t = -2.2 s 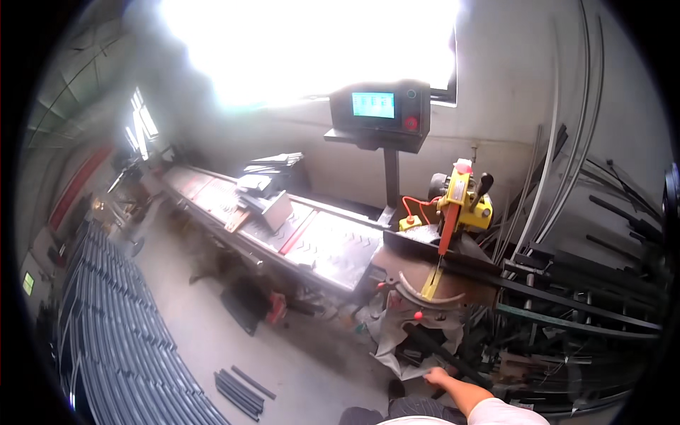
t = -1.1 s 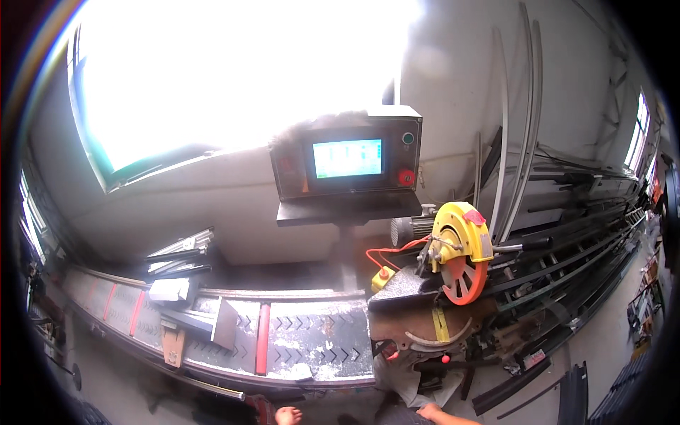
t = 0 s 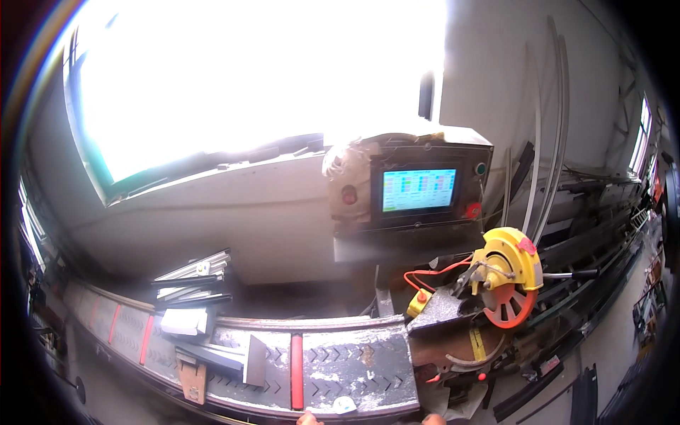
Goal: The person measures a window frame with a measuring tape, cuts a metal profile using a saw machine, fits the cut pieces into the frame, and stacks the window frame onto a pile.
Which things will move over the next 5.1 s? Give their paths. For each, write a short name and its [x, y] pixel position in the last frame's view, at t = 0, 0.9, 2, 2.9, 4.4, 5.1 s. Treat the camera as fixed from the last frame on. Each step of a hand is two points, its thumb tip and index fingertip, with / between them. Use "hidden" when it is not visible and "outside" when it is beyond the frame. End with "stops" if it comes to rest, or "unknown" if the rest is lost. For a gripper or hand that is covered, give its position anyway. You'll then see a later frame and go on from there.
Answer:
blue and white tape measure: [343, 405] [343, 405] [343, 405] [343, 405] outside hidden
dark grey metal profile: hidden hidden [475, 340] [378, 350] hidden hidden
left hand: [308, 409]/[313, 411] [298, 413]/[302, 418] [319, 410]/[320, 411] [334, 356]/[335, 352] outside unknown
right hand: [422, 418]/[425, 417] [476, 382]/[477, 381] [436, 355]/[436, 346] outside outside unknown

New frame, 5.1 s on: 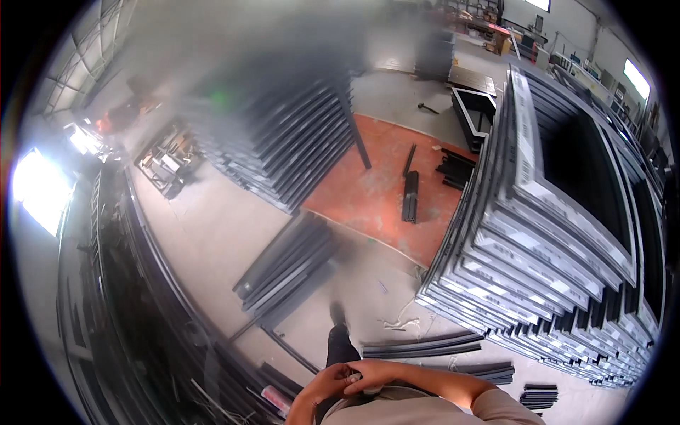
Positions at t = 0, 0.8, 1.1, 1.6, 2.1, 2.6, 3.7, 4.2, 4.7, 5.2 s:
blue and white tape measure: [354, 377] [414, 207] [406, 172] [412, 124] [420, 96] [458, 89] [479, 135] stops
left hand: [356, 378]/[354, 371] [290, 103]/[292, 108] [353, 115]/[361, 121] [374, 100]/[376, 105] [418, 78]/[418, 84] [449, 81]/[448, 83] [458, 118]/[456, 119] stops
right hand: [349, 393]/[343, 376] [399, 234]/[397, 243] [400, 160]/[397, 166] [412, 117]/[409, 121] [420, 92]/[417, 95] [458, 86]/[457, 90] [475, 144]/[474, 146] stops

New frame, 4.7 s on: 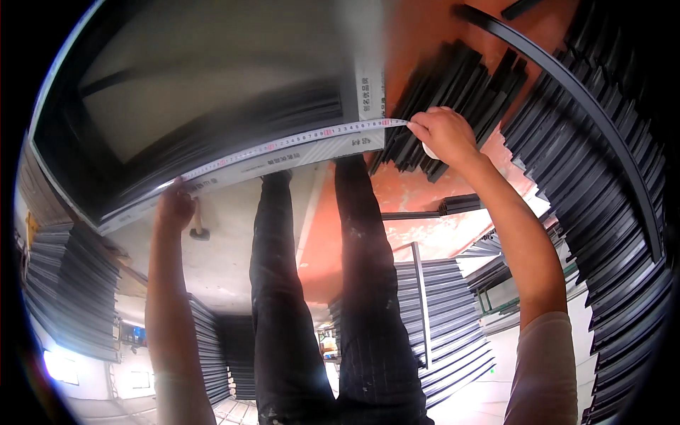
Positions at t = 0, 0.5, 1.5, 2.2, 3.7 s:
blue and white tape measure: [431, 149] [430, 148] [345, 311] [350, 340] [436, 341]
left hand: [179, 176]/[181, 181] [177, 175]/[180, 180] [291, 285]/[294, 285] [189, 311]/[192, 310] [503, 282]/[500, 273]
right hand: [416, 126]/[420, 125] [415, 124]/[419, 124] [328, 297]/[335, 294] [362, 333]/[356, 323] [443, 337]/[444, 335]

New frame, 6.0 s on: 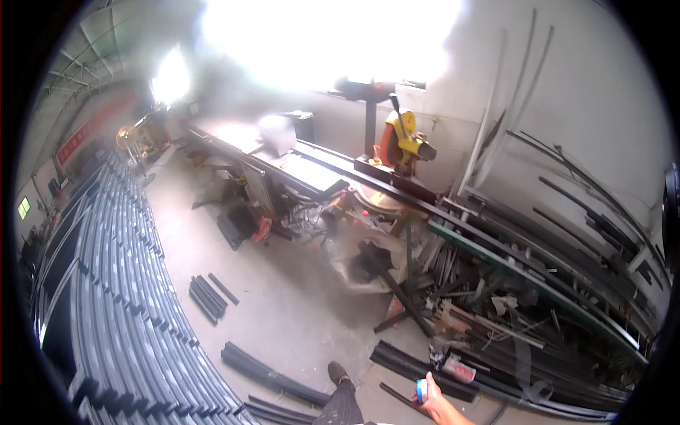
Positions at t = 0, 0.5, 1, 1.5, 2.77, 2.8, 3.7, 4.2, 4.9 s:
blue and white tape measure: [422, 391] [351, 305] [323, 210] [311, 177] stops
dark grey metal profile: [356, 175] [356, 175] [356, 175] [356, 175] [324, 173] [324, 173] [337, 173] stops
yellow chop saw head with handle: [402, 133] [402, 133] [402, 133] [402, 133] [402, 133] [402, 133] [408, 139] [399, 172] [394, 177]
left hand: outside [309, 274]/[312, 281] [317, 204]/[314, 202] [310, 185]/[310, 181] [343, 173]/[345, 169] stops
right hand: [427, 371]/[417, 382] [358, 293]/[350, 300] [332, 210]/[330, 217] [344, 206]/[343, 208] [382, 199]/[376, 201] [382, 199]/[376, 201] [388, 111]/[396, 111] [364, 175]/[373, 177] [362, 194]/[366, 196]

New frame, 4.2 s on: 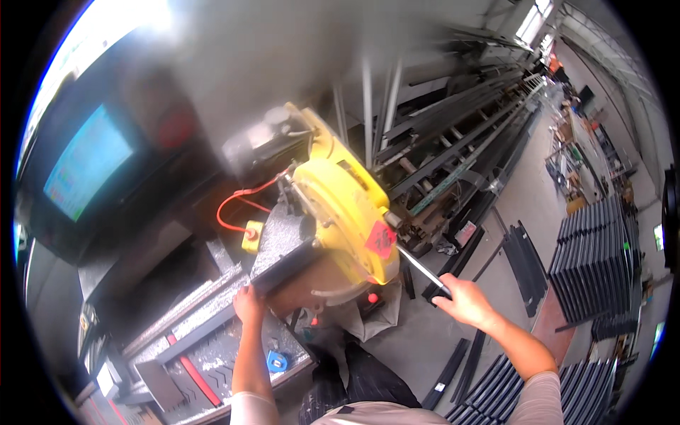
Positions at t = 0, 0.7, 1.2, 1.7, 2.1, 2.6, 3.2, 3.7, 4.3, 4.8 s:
dark grey metal profile: [236, 307] [235, 308] [261, 277] [269, 272] [269, 272] [270, 273] [232, 308] [251, 334] [409, 335] [410, 337]
yellow chop saw head with handle: [345, 212] [335, 222] [331, 223] [330, 222] [330, 222] [329, 223] [345, 212] [326, 163] [333, 166] [342, 194]
left hand: [261, 298]/[254, 293] [258, 299]/[250, 294] [257, 300]/[247, 294] [259, 296]/[248, 292] [260, 295]/[246, 290] [256, 301]/[247, 290] [264, 297]/[255, 289] [282, 327]/[276, 317] [374, 370]/[361, 375] [396, 372]/[385, 367]
right hand: [436, 301]/[444, 286] [425, 304]/[431, 298] [422, 306]/[426, 299] [416, 306]/[422, 299] unknown

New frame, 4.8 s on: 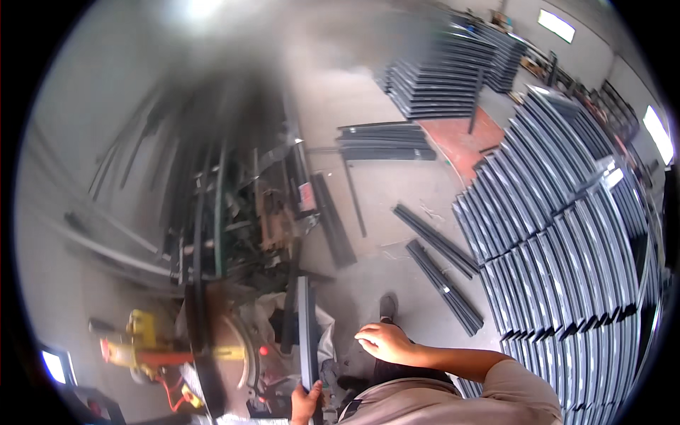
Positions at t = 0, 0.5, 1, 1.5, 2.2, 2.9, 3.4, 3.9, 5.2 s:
dark grey metal profile: [307, 345] [299, 151] [384, 95] [440, 50] [484, 50] [508, 63] [516, 50] [567, 105] [557, 155]
flat dark grey metal strip: hidden hidden hidden hidden hidden [520, 104] [548, 120] [579, 128] [555, 156]
left hand: [322, 381]/[316, 384] [330, 166]/[324, 170] [354, 79]/[360, 85] [447, 48]/[453, 56] [491, 67]/[491, 72] [506, 52]/[508, 55] [514, 38]/[514, 40] [559, 103]/[559, 103] [556, 148]/[558, 151]
right hand: [361, 341]/[359, 336] [429, 230]/[427, 227] [437, 130]/[439, 126] [457, 95]/[457, 101] [491, 78]/[491, 83] [524, 107]/[527, 108] [554, 128]/[552, 130] [570, 122]/[572, 126] [559, 156]/[558, 160]

